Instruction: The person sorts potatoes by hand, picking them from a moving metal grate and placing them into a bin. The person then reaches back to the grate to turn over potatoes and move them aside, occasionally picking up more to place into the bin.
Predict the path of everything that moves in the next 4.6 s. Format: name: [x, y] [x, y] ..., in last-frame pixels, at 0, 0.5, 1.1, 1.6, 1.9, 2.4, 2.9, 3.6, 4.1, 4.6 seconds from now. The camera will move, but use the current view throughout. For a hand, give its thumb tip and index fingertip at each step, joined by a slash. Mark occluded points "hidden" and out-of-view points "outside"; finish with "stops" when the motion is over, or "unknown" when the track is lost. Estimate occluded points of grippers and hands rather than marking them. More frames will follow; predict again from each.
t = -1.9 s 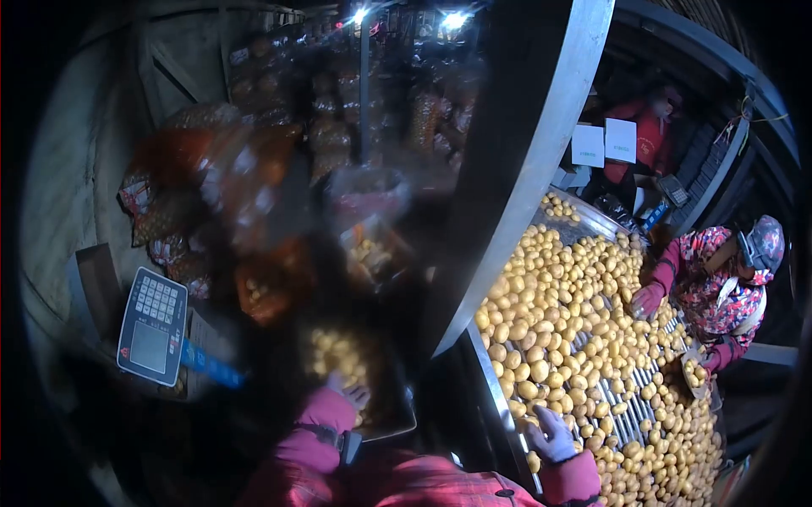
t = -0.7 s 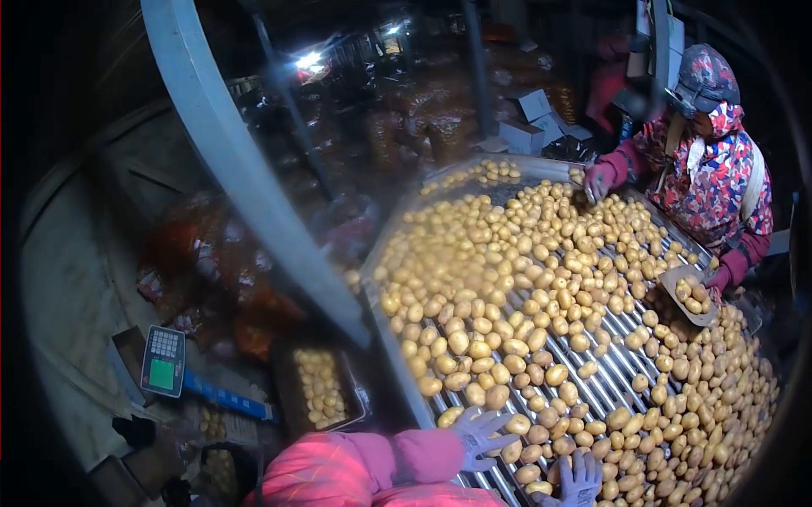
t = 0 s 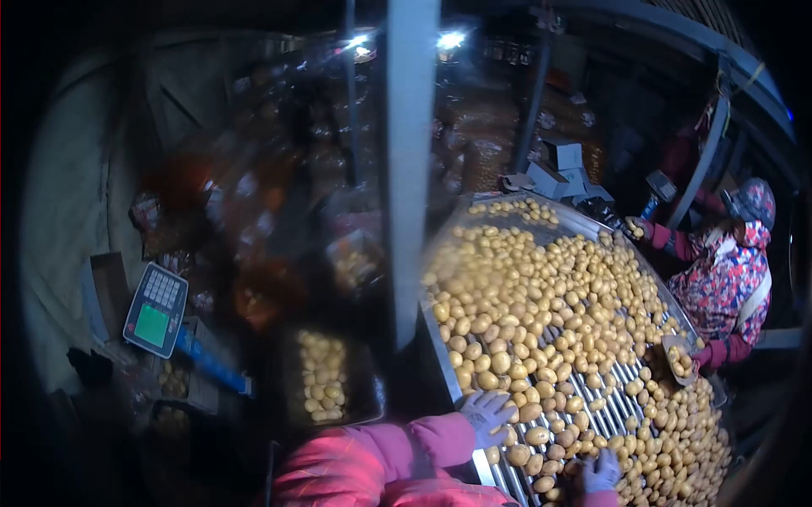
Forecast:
handful of yellow potatoes: hidden hidden hidden hidden [490, 423] [490, 423] [490, 423] [498, 417] [506, 411] [495, 412]
left hand: [504, 434]/[516, 408] [481, 424]/[487, 407] [487, 419]/[504, 394] [482, 412]/[492, 404] [482, 415]/[505, 395] [487, 416]/[506, 396] [504, 412]/[518, 392] [510, 381]/[524, 397] [515, 380]/[533, 398] [501, 381]/[522, 394]
right hand: [589, 459]/[602, 450] [536, 440]/[545, 423] [534, 419]/[548, 402] [581, 466]/[598, 453] outside/[573, 504] [532, 478]/[540, 469] [523, 435]/[529, 425] [542, 398]/[553, 398] [575, 480]/[592, 465] [549, 408]/[545, 395]

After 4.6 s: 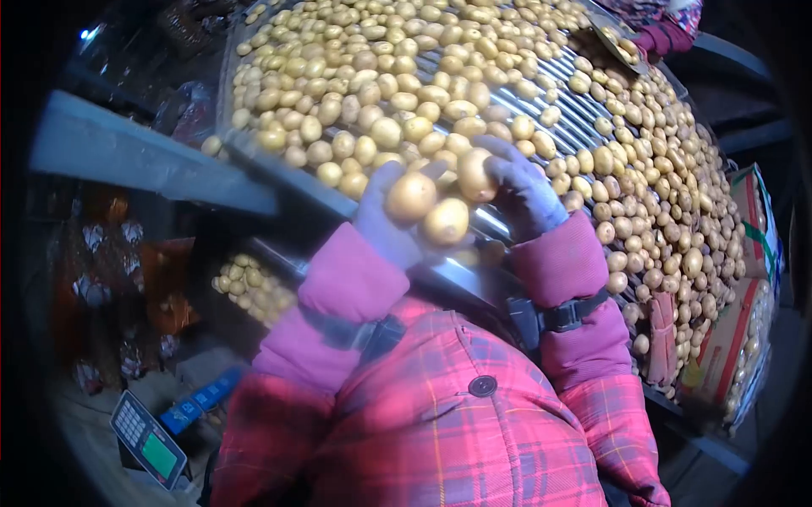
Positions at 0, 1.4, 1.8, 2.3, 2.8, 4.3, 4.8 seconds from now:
handful of yellow potatoes: [428, 209] [251, 287] [247, 275] hidden hidden hidden hidden
left hand: [395, 170]/[444, 163] [211, 293]/[227, 275] [216, 281]/[227, 269] [198, 228]/[190, 221] [297, 219]/[317, 206] [348, 175]/[341, 163] [381, 168]/[365, 158]
right hand: [500, 165]/[478, 145] [375, 246]/[374, 208] [378, 243]/[367, 209] [391, 246]/[382, 206] [399, 239]/[397, 201] [467, 130]/[475, 118] [527, 111]/[512, 114]

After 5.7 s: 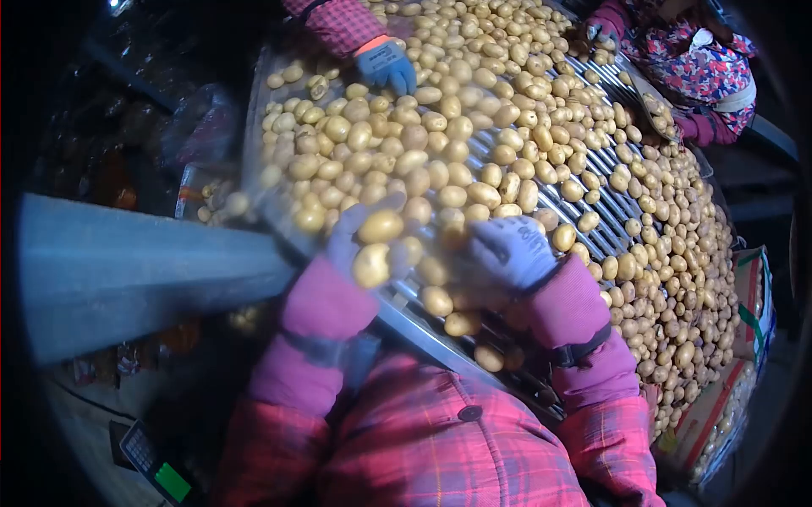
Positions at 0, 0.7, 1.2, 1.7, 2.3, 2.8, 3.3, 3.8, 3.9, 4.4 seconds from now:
handful of yellow potatoes: [376, 247] [380, 216] [391, 219] [368, 191] [380, 182] [384, 178] [360, 190] [414, 229] [419, 236] [364, 307]
yellow potato: hidden hidden hidden hidden hidden hidden hidden [436, 193] [440, 197] [467, 229]
left hand: [354, 203]/[393, 195] [379, 174]/[394, 164] [378, 184]/[411, 194] [353, 158]/[401, 159] [365, 150]/[412, 148] [372, 164]/[402, 158] [336, 147]/[388, 144] [378, 189]/[422, 187] [377, 214]/[419, 205] [312, 264]/[376, 248]
right hand: [475, 249]/[474, 236] [447, 115]/[451, 110] [458, 83]/[453, 62] [436, 105]/[435, 92] [453, 106]/[455, 88] [413, 107]/[406, 93] [385, 194]/[376, 151] [457, 213]/[445, 172] [449, 214]/[439, 175] [503, 208]/[450, 202]

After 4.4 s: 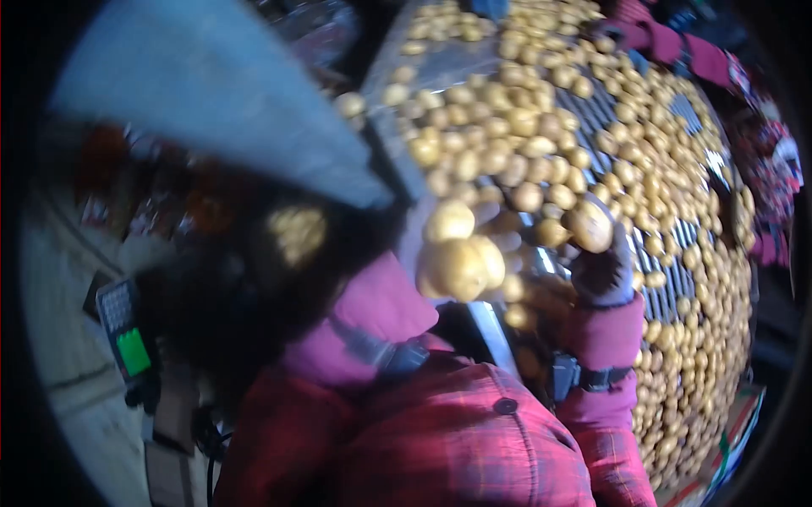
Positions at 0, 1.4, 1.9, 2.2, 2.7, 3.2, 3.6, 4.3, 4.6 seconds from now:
left hand: [434, 186]/[490, 205] [309, 160]/[331, 159] [493, 262]/[511, 210] [510, 201]/[508, 171] [523, 122]/[526, 100] [542, 128]/[537, 110] [529, 144]/[538, 117] [548, 174]/[557, 184] [567, 208]/[571, 205]
right hand: [628, 222]/[583, 194] [484, 289]/[481, 263] [533, 260]/[539, 217] [531, 215]/[534, 183] [609, 181]/[621, 149] [596, 220]/[614, 187] [645, 208]/[647, 190] [568, 164]/[581, 150] [598, 172]/[601, 160]

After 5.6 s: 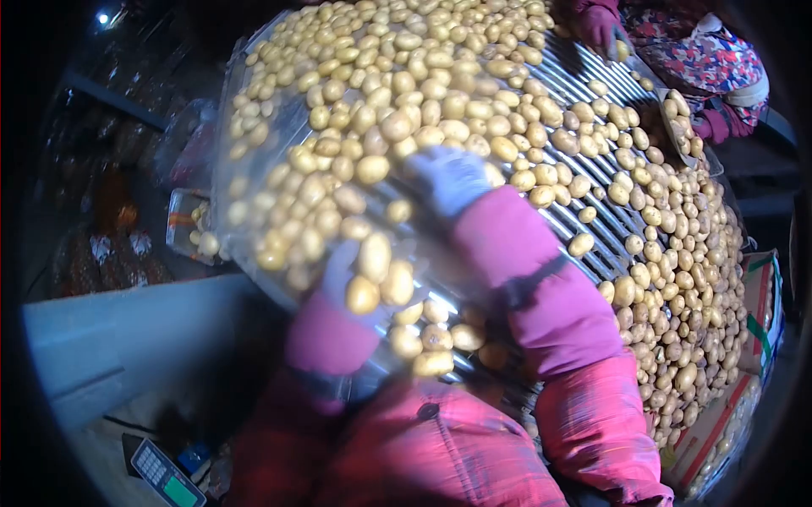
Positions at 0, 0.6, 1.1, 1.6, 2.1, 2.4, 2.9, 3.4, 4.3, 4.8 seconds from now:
handful of yellow potatoes: [378, 275] [384, 259] [385, 270] [356, 276] [320, 359] [282, 380] [275, 385] hidden hidden hidden
handful of yellow potatoes: hidden hidden hidden hidden hidden hidden hidden hidden [390, 325] [406, 315]
left hand: [366, 279]/[391, 272] [398, 280]/[402, 248] [382, 266]/[396, 254] [317, 274]/[351, 247] [289, 343]/[317, 317] [246, 366]/[270, 335] [259, 388]/[266, 375] [310, 375]/[337, 364] [338, 316]/[380, 291] [359, 298]/[399, 282]
right hand: [422, 180]/[418, 167] [472, 110]/[471, 96] [475, 138]/[465, 128] [406, 215]/[390, 186] [418, 191]/[406, 169] [404, 185]/[400, 161] [438, 193]/[420, 177] [462, 280]/[456, 255] [456, 311]/[454, 288] [474, 238]/[476, 211]

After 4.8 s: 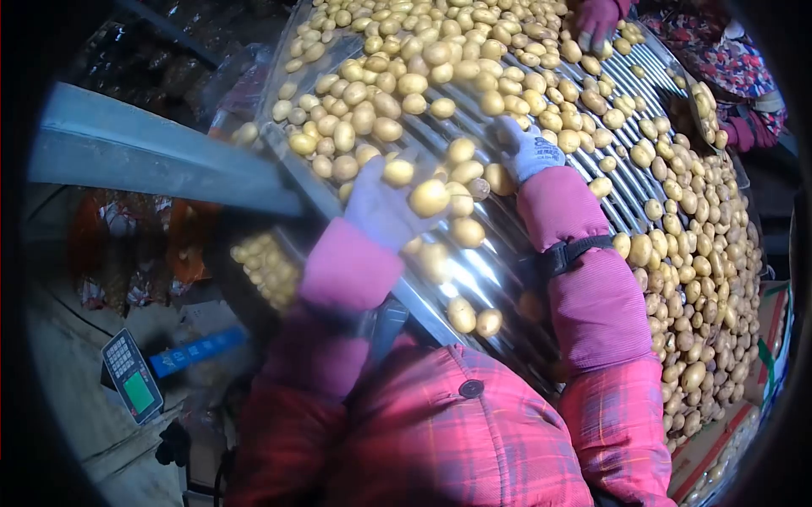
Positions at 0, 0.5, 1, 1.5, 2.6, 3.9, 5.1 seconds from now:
handful of yellow potatoes: [417, 188] [418, 181] [401, 192] [403, 193] [287, 284] hidden hidden
left hand: [377, 159]/[417, 154] [373, 153]/[430, 157] [374, 157]/[423, 157] [371, 157]/[415, 155] [268, 266]/[293, 244] [251, 228]/[273, 226] [422, 204]/[420, 165]
right hand: [495, 149]/[500, 129] [522, 133]/[518, 124] [472, 176]/[478, 153] [507, 137]/[512, 117] [324, 163]/[310, 136] [392, 276]/[391, 253] [529, 179]/[554, 142]

